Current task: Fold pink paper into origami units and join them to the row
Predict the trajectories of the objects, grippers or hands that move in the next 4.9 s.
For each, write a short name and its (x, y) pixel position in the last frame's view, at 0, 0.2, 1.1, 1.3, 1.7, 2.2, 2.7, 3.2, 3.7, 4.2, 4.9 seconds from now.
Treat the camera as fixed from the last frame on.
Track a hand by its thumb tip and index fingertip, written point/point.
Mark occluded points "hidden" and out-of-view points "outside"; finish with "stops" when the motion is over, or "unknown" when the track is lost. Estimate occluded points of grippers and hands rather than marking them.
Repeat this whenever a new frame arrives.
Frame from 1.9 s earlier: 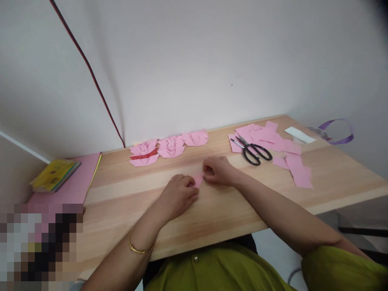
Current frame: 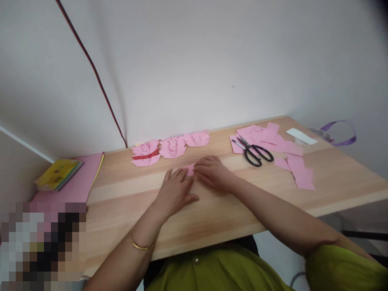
small folded pink paper: (190, 170) (190, 169) (189, 166) (189, 167) (185, 170) (183, 171) (183, 171) (180, 162) (182, 164) (182, 166) (180, 163)
left hand: (197, 198)/(194, 179) (196, 197)/(193, 179) (191, 182)/(191, 175) (189, 179)/(191, 175) (184, 177)/(184, 167) (184, 178)/(180, 163) (186, 179)/(184, 169) (177, 164)/(177, 161) (179, 164)/(175, 162) (175, 161)/(177, 168) (174, 161)/(173, 169)
right hand: (199, 175)/(193, 172) (200, 171)/(196, 171) (196, 171)/(194, 158) (194, 171)/(193, 160) (193, 170)/(194, 166) (193, 168)/(190, 165) (189, 171)/(187, 165) (189, 161)/(189, 161) (189, 161)/(189, 163) (188, 163)/(190, 167) (189, 160)/(193, 167)

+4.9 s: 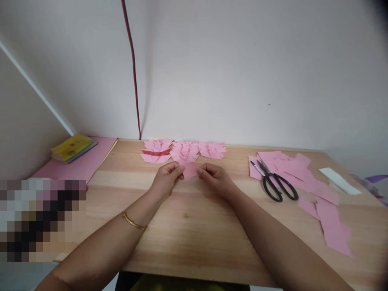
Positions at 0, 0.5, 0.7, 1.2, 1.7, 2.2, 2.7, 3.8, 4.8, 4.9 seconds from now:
small folded pink paper: (190, 171) (189, 170) (188, 170) (187, 171) (179, 164) (183, 168) (186, 170) stops
black-handled scissors: (274, 181) (274, 181) (274, 181) (274, 181) (264, 169) (267, 180) (287, 179) (221, 183) (218, 195) (218, 195)
left hand: (184, 167)/(181, 174) (184, 165)/(180, 172) (185, 167)/(181, 170) (182, 165)/(176, 167) (177, 162)/(171, 164) (178, 163)/(172, 165) (184, 169)/(181, 166) (190, 174)/(189, 171) stops
right hand: (200, 170)/(202, 179) (199, 171)/(204, 181) (199, 172)/(203, 182) (197, 175)/(201, 182) (255, 168)/(256, 163) (268, 181)/(272, 174) (270, 176)/(269, 165) (209, 189)/(211, 171) (207, 208)/(209, 190) (207, 207)/(209, 191)

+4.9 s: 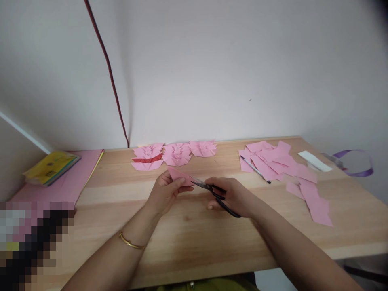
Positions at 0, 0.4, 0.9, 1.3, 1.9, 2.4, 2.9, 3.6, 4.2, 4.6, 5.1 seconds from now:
small folded pink paper: (182, 176) (182, 177) (194, 186) (196, 187) (196, 193) (200, 199) (200, 200) (195, 190) (194, 180) (190, 179) (179, 175)
black-handled scissors: (215, 194) (215, 194) (215, 192) (217, 189) (217, 191) (211, 198) (210, 197) (249, 163) (267, 178) stops
left hand: (186, 179)/(185, 177) (186, 180)/(184, 177) (193, 185)/(196, 183) (194, 185)/(194, 188) (188, 182)/(187, 182) (194, 187)/(194, 187) (194, 188)/(194, 187) (189, 181)/(187, 183) (185, 177)/(181, 179) (181, 174)/(182, 178) (160, 165)/(173, 170)
right hand: (207, 208)/(206, 191) (206, 203)/(209, 192) (204, 199)/(203, 185) (205, 192)/(204, 179) (209, 192)/(204, 182) (207, 200)/(203, 196) (209, 199)/(206, 198) (244, 167)/(246, 158) (236, 163)/(236, 162) (197, 181)/(201, 185) (188, 175)/(190, 177)

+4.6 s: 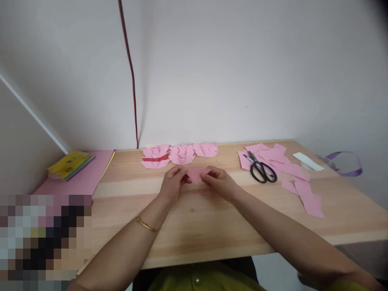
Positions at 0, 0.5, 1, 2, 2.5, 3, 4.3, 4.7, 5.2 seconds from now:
small folded pink paper: (195, 174) (186, 170) (188, 171) (193, 170) (194, 178) (193, 179) (190, 175) stops
left hand: (187, 169)/(188, 173) (169, 161)/(180, 166) (183, 167)/(183, 171) (194, 176)/(195, 178) (189, 173)/(190, 174) (193, 177)/(197, 178) (187, 172)/(187, 176) (188, 176)/(190, 178) (189, 173)/(191, 173)
right hand: (201, 175)/(204, 179) (193, 170)/(195, 173) (193, 172)/(194, 174) (194, 173)/(193, 172) (197, 169)/(197, 171) (198, 177)/(197, 179) (200, 171)/(198, 169) (197, 174)/(197, 177) (200, 171)/(200, 174)

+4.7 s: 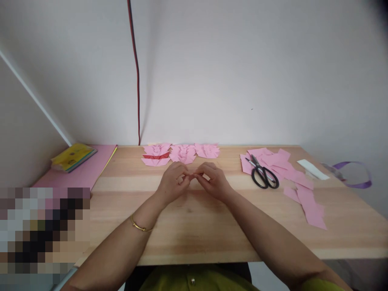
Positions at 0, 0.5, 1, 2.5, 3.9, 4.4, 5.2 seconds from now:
right hand: (197, 175)/(197, 178) (200, 172)/(200, 175) (213, 164)/(212, 166) (197, 171)/(199, 174) (200, 168)/(202, 170) (194, 175)/(195, 176) (208, 162)/(209, 166)

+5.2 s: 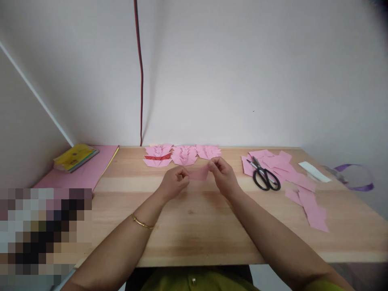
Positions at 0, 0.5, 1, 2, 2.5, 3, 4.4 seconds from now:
small folded pink paper: (198, 172) (194, 176) (194, 179) (192, 177) (195, 175) stops
left hand: (186, 179)/(187, 180) (189, 178)/(190, 181) (193, 179)/(195, 181) (191, 176)/(192, 178) (188, 171)/(186, 175) (183, 168)/(182, 172) (184, 178)/(185, 181)
right hand: (210, 163)/(211, 167) (199, 176)/(194, 174) (199, 181)/(196, 182) (198, 178)/(193, 174) (206, 175)/(204, 176) (205, 169)/(205, 164) (206, 169)/(205, 169)

